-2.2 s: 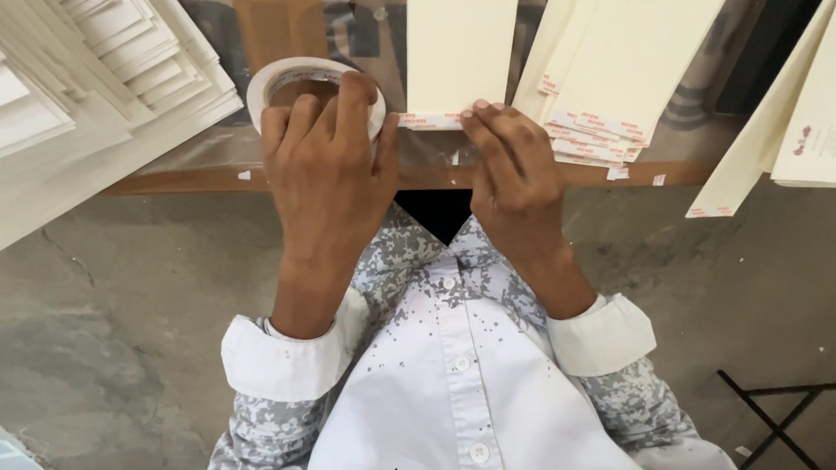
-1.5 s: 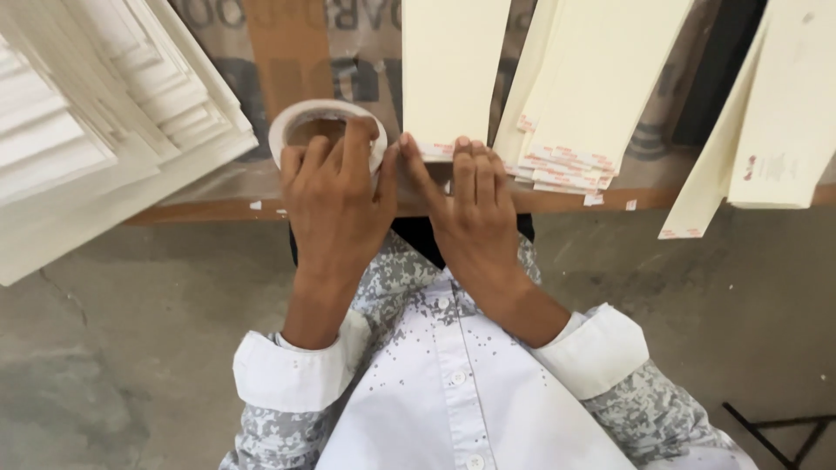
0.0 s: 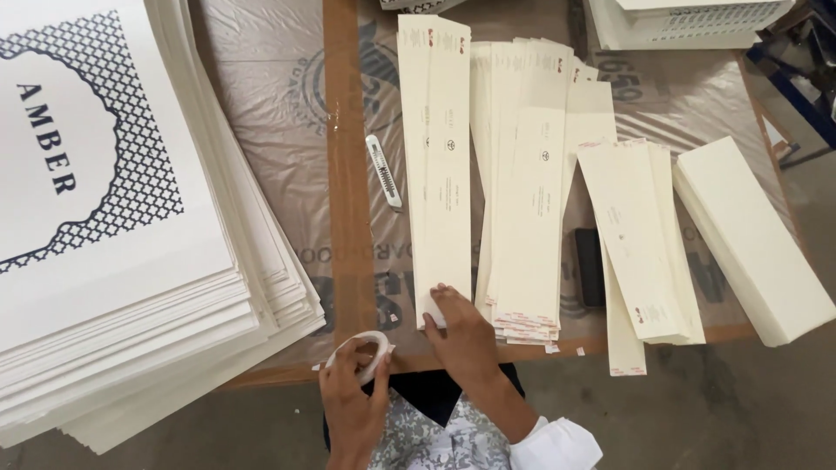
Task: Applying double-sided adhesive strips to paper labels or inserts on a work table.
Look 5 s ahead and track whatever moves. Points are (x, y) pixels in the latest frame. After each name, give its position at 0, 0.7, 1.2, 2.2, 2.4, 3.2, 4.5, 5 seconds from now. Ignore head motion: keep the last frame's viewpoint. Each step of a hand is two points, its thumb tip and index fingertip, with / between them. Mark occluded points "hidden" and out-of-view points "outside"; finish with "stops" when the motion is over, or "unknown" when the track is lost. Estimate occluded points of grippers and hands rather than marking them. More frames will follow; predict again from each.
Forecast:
roll of double-sided tape: (359, 358) (377, 354) (425, 356) (367, 329) (363, 318) (363, 314) (363, 317) (343, 364)
long cream paper label: (449, 170) (472, 169) (495, 283) stops
left hand: (385, 360)/(367, 342) (386, 357)/(366, 334) (424, 378)/(411, 351) (400, 330)/(391, 311) (399, 325)/(392, 305) (400, 324)/(391, 305) (402, 327)/(393, 307) (372, 371)/(349, 358)
right hand: (426, 316)/(436, 291) (508, 289)/(518, 281) (482, 333)/(482, 317) (461, 325)/(461, 325) (455, 319)/(457, 319) (452, 317)/(457, 319) (425, 343)/(410, 323) (427, 325)/(439, 285)

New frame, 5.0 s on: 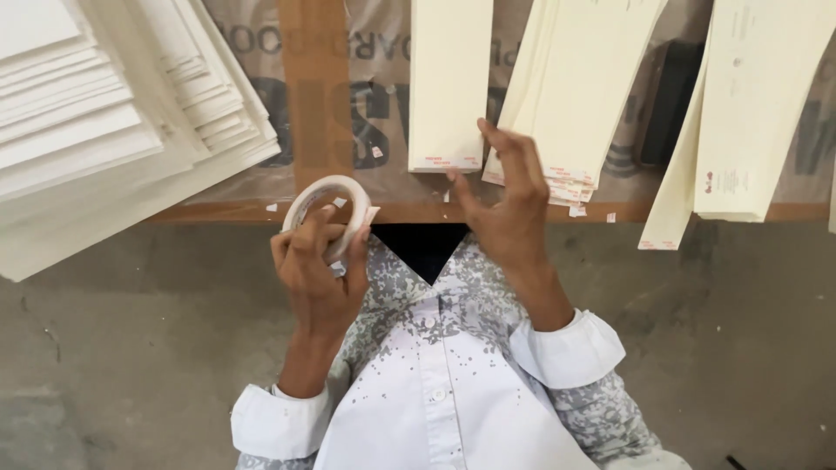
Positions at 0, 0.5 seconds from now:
roll of double-sided tape: (327, 219) (320, 196)
long cream paper label: (449, 81) outside
left hand: (367, 232)/(335, 211) (355, 208)/(324, 180)
right hand: (447, 179)/(474, 121) (453, 186)/(443, 124)

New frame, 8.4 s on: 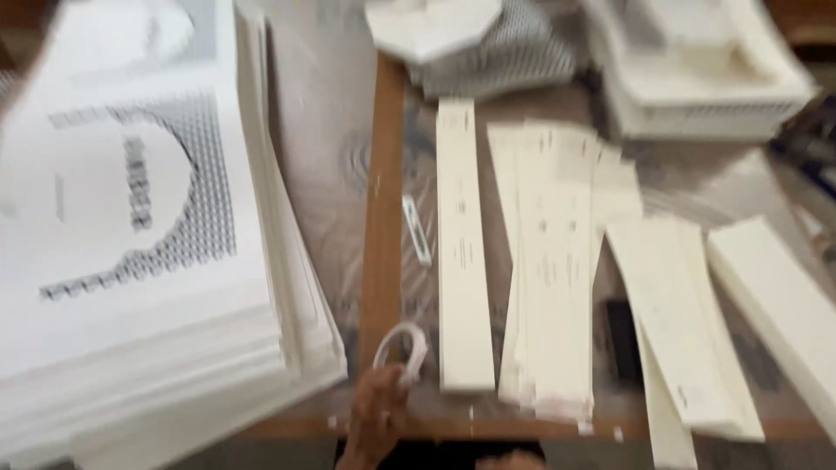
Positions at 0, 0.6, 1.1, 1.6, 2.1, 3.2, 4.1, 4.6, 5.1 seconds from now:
roll of double-sided tape: (400, 355) (423, 401) (436, 402) (411, 391) (387, 381) (406, 411) hidden hidden (388, 376)
left hand: (406, 387)/(404, 376) (444, 450)/(430, 434) (459, 449)/(445, 424) (418, 375)/(408, 358) (420, 370)/(411, 349) (406, 418)/(399, 398) (411, 414)/(407, 392) (426, 426)/(421, 394) (425, 390)/(418, 365)

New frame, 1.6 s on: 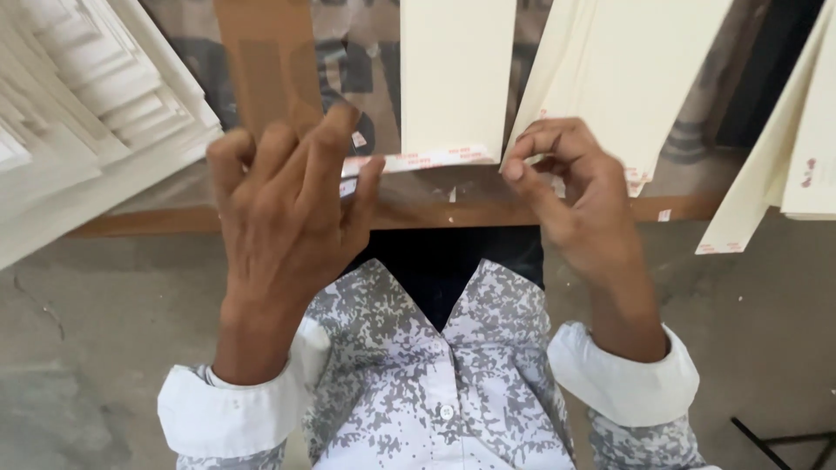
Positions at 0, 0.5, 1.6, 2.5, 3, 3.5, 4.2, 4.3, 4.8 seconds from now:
roll of double-sided tape: (357, 194) (304, 172) (340, 252) hidden hidden (305, 160) (321, 103) stops
left hand: (374, 154)/(349, 121) (376, 146)/(354, 102) (343, 260)/(318, 228) (361, 229)/(349, 194) (390, 244)/(379, 195) (387, 187)/(371, 138) (394, 113)/(375, 67) (394, 115)/(375, 68) (396, 113)/(378, 58)
right hand: (510, 165)/(514, 164) (481, 159)/(489, 129) (467, 191)/(458, 189) (464, 203)/(435, 192) (492, 199)/(491, 187) (535, 168)/(553, 143) (497, 123)/(527, 95) (497, 119)/(529, 91) (493, 118)/(524, 92)

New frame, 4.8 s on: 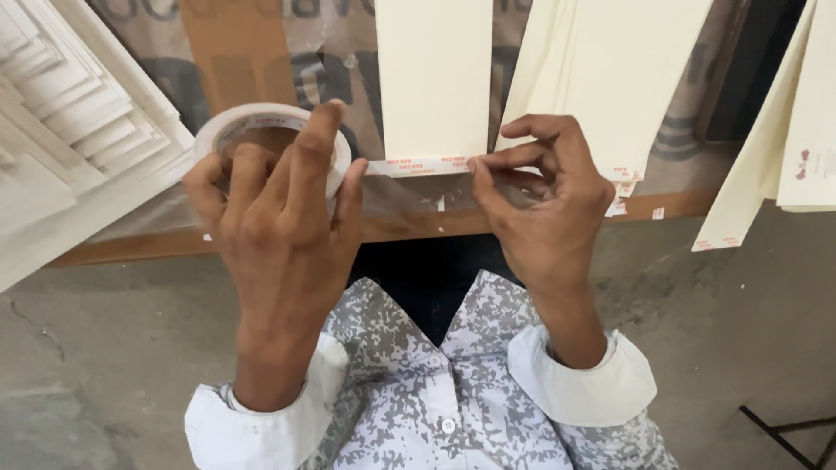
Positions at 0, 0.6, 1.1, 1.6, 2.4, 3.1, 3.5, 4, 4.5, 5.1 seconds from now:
roll of double-sided tape: (270, 158) (268, 159) (279, 160) (282, 159) (269, 192) (275, 166) (292, 205) (239, 251) (275, 270) (256, 288)
long cream paper label: (435, 78) (435, 78) (435, 78) (435, 78) (435, 78) (435, 78) (435, 78) (435, 78) outside outside
left hand: (362, 158)/(332, 105) (360, 175)/(328, 106) (379, 180)/(347, 109) (374, 181)/(343, 112) (369, 192)/(332, 128) (373, 168)/(336, 116) (369, 212)/(346, 194) (311, 251)/(263, 239) (341, 262)/(289, 241) (333, 289)/(253, 265)
right hand: (475, 155)/(509, 127) (478, 167)/(503, 133) (450, 217)/(446, 170) (445, 224)/(453, 163) (445, 239)/(425, 179) (444, 219)/(416, 164) (435, 216)/(405, 166) (448, 209)/(460, 161) (463, 186)/(443, 127) (521, 127)/(494, 92)

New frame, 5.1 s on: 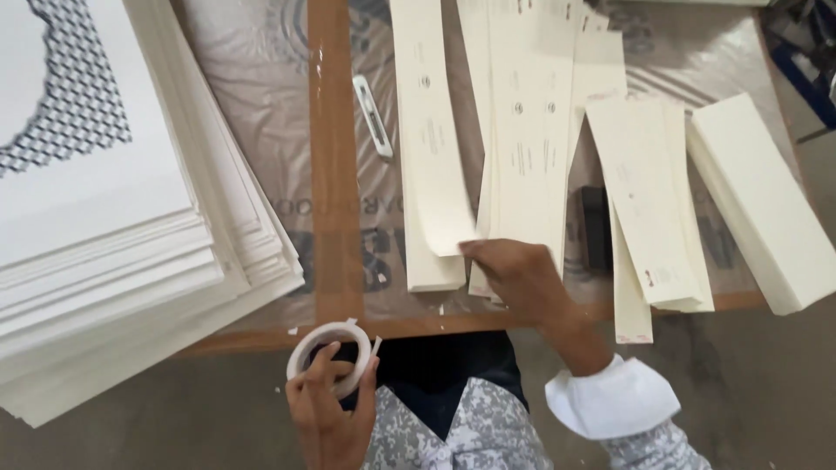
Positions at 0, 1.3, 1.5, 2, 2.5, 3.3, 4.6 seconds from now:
roll of double-sided tape: (329, 362) (384, 341) (374, 331) (343, 309) (344, 299) (341, 296) (348, 333)
long cream paper label: (432, 120) (493, 261) stops
left hand: (372, 366)/(332, 344) (406, 371)/(392, 352) (400, 342)/(372, 328) (385, 307)/(373, 300) (388, 290)/(372, 280) (384, 289)/(369, 280) (390, 334)/(379, 322)
right hand: (473, 268)/(457, 253) (442, 349)/(444, 338) (451, 332)/(453, 330) (453, 296)/(455, 297) (448, 291)/(453, 292) (444, 289)/(458, 296) (430, 329)/(406, 287)

